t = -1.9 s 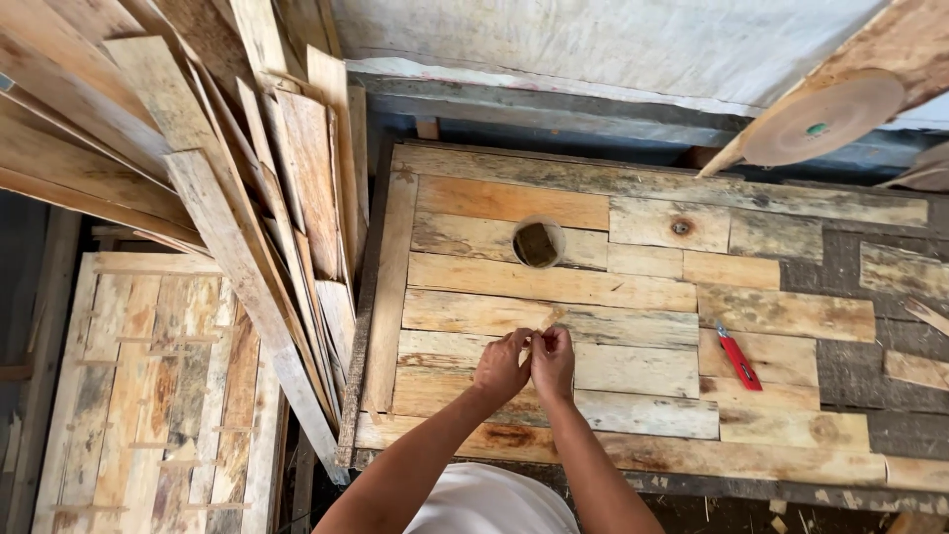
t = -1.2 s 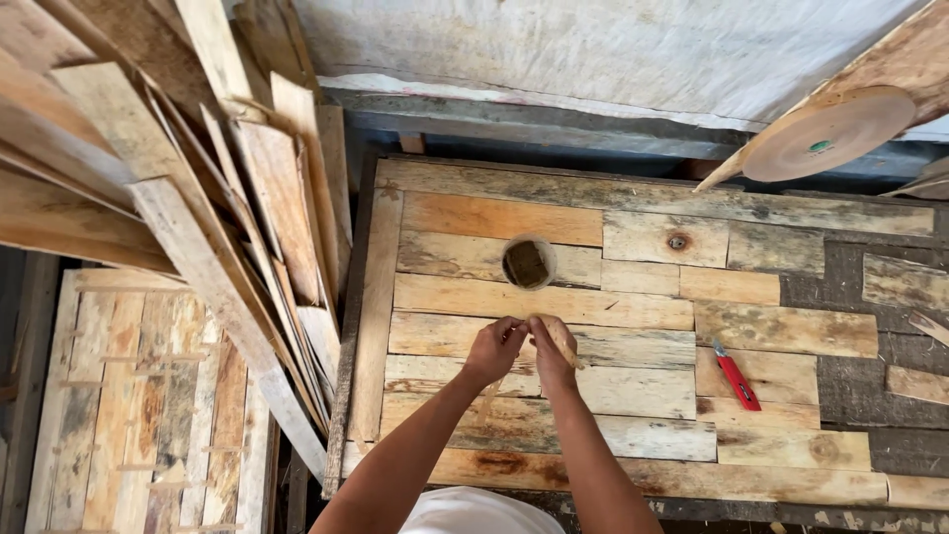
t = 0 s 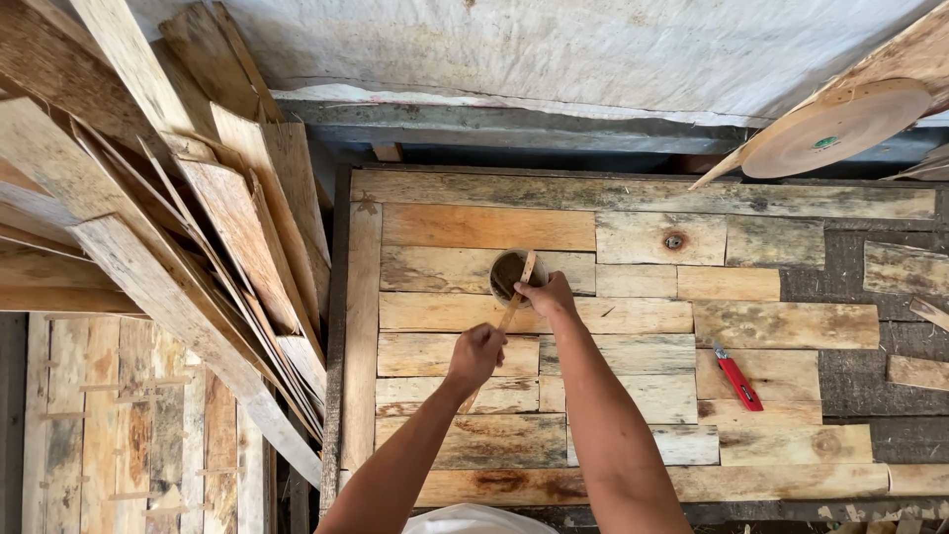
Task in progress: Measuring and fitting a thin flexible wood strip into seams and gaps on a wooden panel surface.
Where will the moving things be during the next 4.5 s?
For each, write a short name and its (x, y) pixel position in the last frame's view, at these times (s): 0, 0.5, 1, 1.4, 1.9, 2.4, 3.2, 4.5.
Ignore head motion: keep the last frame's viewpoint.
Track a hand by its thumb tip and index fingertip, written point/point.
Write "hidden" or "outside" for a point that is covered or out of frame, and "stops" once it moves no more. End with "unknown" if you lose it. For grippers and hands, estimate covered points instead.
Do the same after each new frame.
thin flexible tan strip: (509, 313) (491, 341) (486, 347) (483, 336) (477, 337) (431, 306) (403, 275) (394, 270)
left hand: (501, 330)/(503, 347) (475, 374)/(474, 393) (467, 387)/(470, 402) (462, 385)/(467, 398) (460, 383)/(466, 387) (420, 356)/(423, 366) (399, 320)/(405, 326) (390, 303)/(383, 298)
right hand: (515, 285)/(542, 283) (518, 275)/(539, 281) (538, 260)/(548, 281) (518, 280)/(524, 276) (510, 269)/(515, 268) (447, 241)/(451, 238) (412, 209)/(415, 211) (411, 206)/(418, 205)

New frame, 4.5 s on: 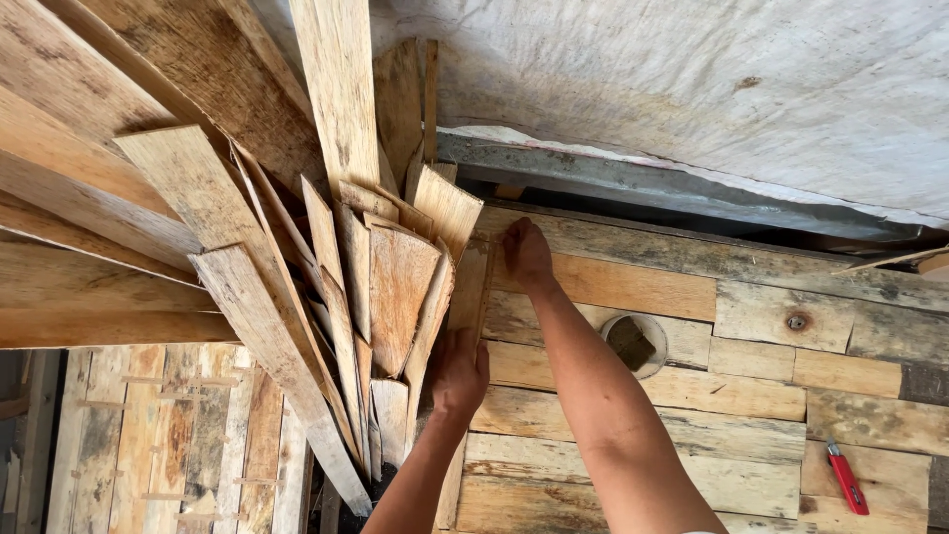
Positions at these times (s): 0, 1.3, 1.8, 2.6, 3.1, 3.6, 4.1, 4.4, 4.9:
thin flexible tan strip: (485, 304) (485, 286) (486, 284) (487, 288) (485, 289) (484, 292) (485, 300) stops
left hand: (484, 344)/(474, 335) (480, 312)/(478, 284) stops
right hand: (505, 235)/(511, 234) (491, 236)/(513, 233) (487, 243)/(510, 233) (487, 257)/(509, 235) (486, 266)/(505, 236) (485, 280)/(500, 236) (505, 271)/(509, 266) (504, 287)/(506, 283) (505, 301)/(502, 293)

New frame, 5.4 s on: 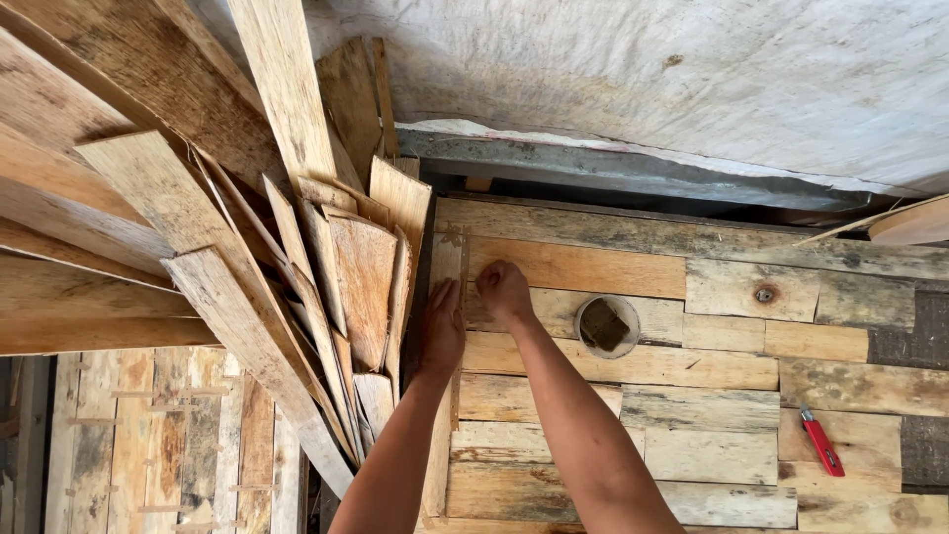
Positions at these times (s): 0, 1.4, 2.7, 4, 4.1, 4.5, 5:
thin flexible tan strip: (464, 297) (461, 305) (460, 312) (459, 327) (458, 328) (458, 342) (458, 348)
left hand: (455, 308)/(455, 280) (445, 333)/(451, 314) (440, 329)/(448, 319) (445, 330)/(453, 314) (446, 341)/(446, 324) (471, 393)/(438, 367) (459, 427)/(444, 387)
right hand: (481, 279)/(483, 282) (457, 282)/(484, 278) (478, 289)/(484, 280) (458, 320)/(482, 304) (457, 317)/(481, 304) (464, 326)/(479, 311) (461, 329)/(480, 306)

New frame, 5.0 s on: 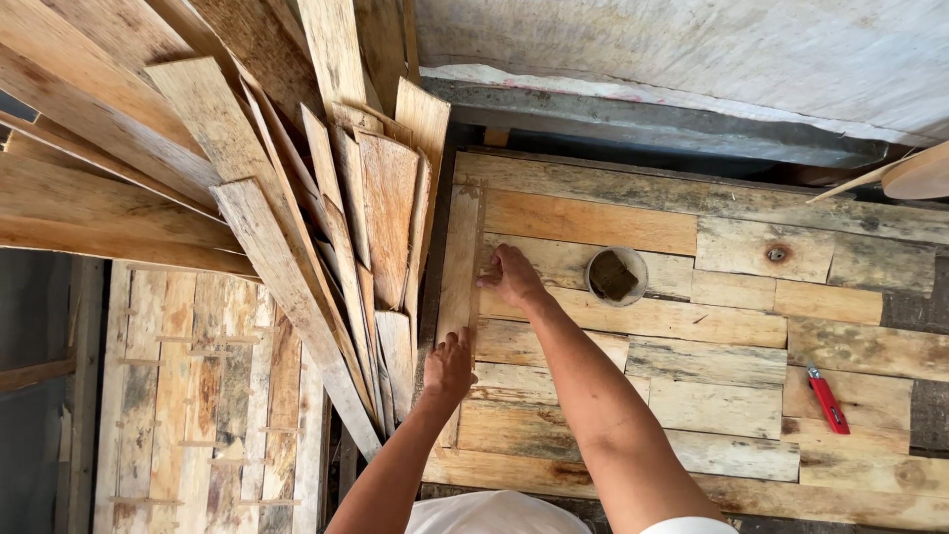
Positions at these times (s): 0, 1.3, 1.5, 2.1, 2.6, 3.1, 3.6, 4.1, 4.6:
thin flexible tan strip: (474, 304) (479, 301) (476, 302) (478, 301) (515, 339) (460, 337) (446, 337) (449, 340) (458, 340)
left hand: (473, 379)/(460, 340) (480, 330)/(474, 329) (480, 329)/(472, 329) (478, 330)/(474, 328) (527, 354)/(527, 346) (454, 337)/(456, 332) (446, 335)/(444, 337) (450, 346)/(448, 344) (461, 349)/(457, 343)
right hand: (478, 286)/(498, 265) (473, 276)/(499, 264) (472, 277)/(497, 265) (470, 276)/(497, 265) (470, 274)/(499, 260) (484, 264)/(495, 260) (506, 312)/(513, 298) (499, 339)/(507, 309) (503, 335)/(508, 308)

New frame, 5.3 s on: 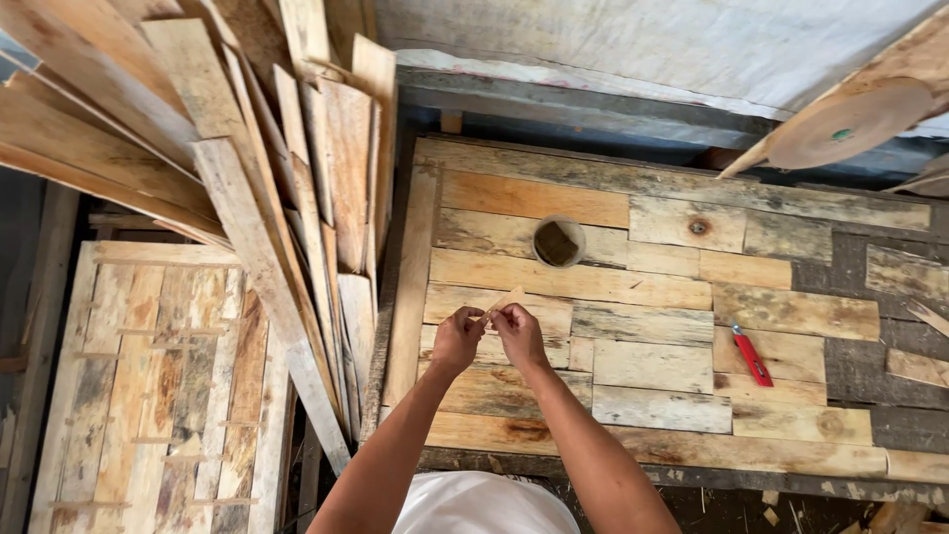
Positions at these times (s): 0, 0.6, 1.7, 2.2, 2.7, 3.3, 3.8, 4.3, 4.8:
thin flexible tan strip: (501, 304) (566, 273) (557, 261) (551, 262) (523, 288) (527, 284) (517, 289) (471, 289) (433, 288)
left hand: (485, 319)/(481, 316) (535, 285)/(533, 284) (542, 262)/(538, 256) (545, 268)/(536, 257) (504, 309)/(497, 294) (494, 314)/(489, 302) (488, 317)/(485, 308) (454, 327)/(451, 327) (420, 331)/(424, 337)
right hand: (493, 313)/(494, 319) (569, 269)/(570, 278) (544, 259)/(557, 264) (545, 260)/(557, 268) (546, 257)/(557, 266) (570, 245)/(572, 248) (545, 257)/(551, 258) (485, 250)/(492, 249) (445, 255)/(449, 255)

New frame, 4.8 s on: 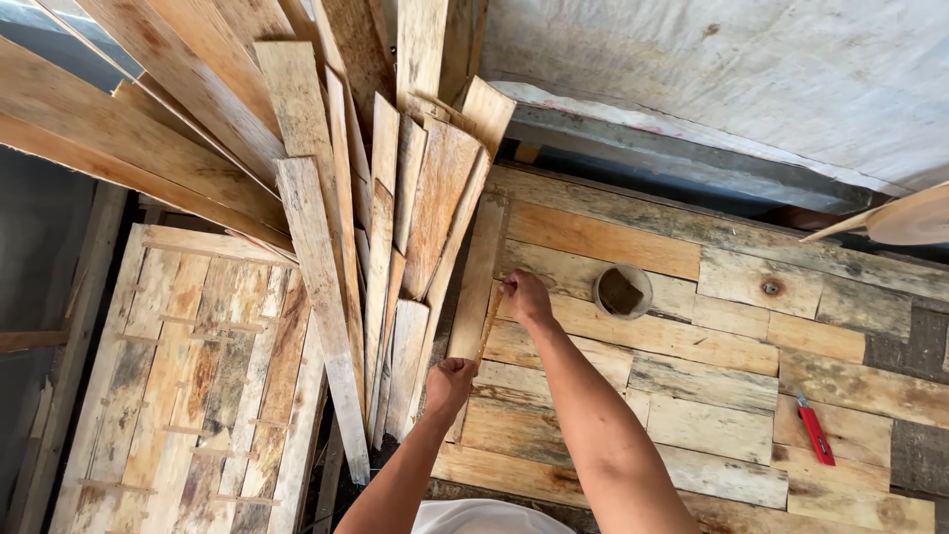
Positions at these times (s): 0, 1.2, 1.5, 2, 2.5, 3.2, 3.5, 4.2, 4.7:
left hand: (473, 365)/(475, 371) (475, 362)/(477, 371) (475, 362)/(464, 381) (478, 330)/(485, 295) (467, 321)/(486, 297) stops

